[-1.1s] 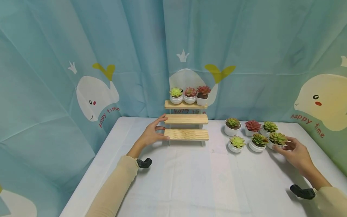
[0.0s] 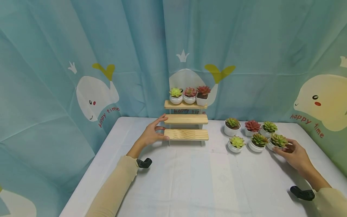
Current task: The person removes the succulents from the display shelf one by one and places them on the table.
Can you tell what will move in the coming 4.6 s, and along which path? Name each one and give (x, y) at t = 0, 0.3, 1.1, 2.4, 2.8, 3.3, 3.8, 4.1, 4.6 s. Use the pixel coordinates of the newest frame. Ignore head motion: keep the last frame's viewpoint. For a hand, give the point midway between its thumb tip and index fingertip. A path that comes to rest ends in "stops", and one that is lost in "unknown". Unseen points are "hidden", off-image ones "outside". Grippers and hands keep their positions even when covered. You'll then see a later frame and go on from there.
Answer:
right hand: (281, 144) (281, 144) (283, 144) (282, 122) (270, 113) (252, 105) (233, 102) (223, 100) (209, 98)

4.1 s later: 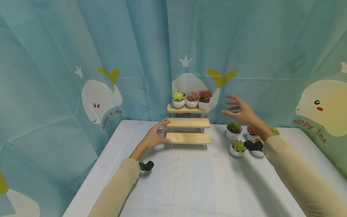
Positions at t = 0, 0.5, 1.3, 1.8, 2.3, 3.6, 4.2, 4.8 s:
red succulent in square white pot: (205, 100) (205, 100) (205, 100) (204, 100) (205, 99) (211, 107) (222, 120) (236, 136)
right hand: (225, 103) (211, 102) (207, 100) (207, 101) (206, 101) (213, 108) (225, 121) (239, 140)

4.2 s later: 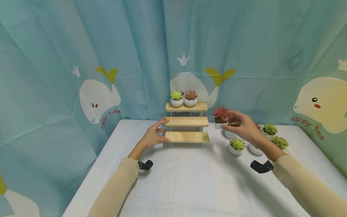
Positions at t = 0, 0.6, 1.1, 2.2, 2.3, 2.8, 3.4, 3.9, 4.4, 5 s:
red succulent in square white pot: (221, 118) (235, 134) (242, 148) (242, 163) stops
right hand: (223, 119) (237, 139) (244, 151) (245, 166) (245, 167) (245, 167) (245, 168) (246, 167) (252, 162) (261, 145)

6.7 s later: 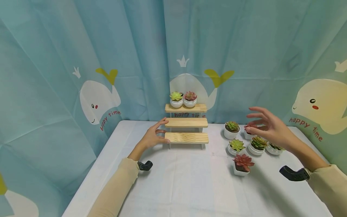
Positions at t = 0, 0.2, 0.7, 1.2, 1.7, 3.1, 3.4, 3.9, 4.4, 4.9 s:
right hand: (247, 119) (245, 116) (234, 107) (218, 103) (204, 101) (191, 100) stops

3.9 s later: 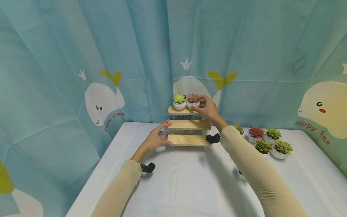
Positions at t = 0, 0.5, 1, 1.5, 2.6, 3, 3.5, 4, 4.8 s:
pink succulent in round ribbed pot: (194, 101) (193, 101) (194, 102) (198, 103) (211, 115) (229, 122) (249, 130) (264, 144) (271, 163)
right hand: (194, 102) (194, 102) (195, 103) (199, 104) (213, 116) (232, 123) (252, 131) (268, 145) (273, 164)

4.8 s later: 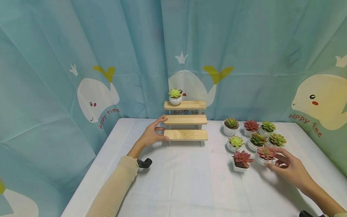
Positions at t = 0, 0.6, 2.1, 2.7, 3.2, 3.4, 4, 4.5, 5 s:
right hand: (267, 157) (267, 161) (268, 162) (272, 160) (278, 154) (279, 147) (278, 131) (264, 122) (239, 110)

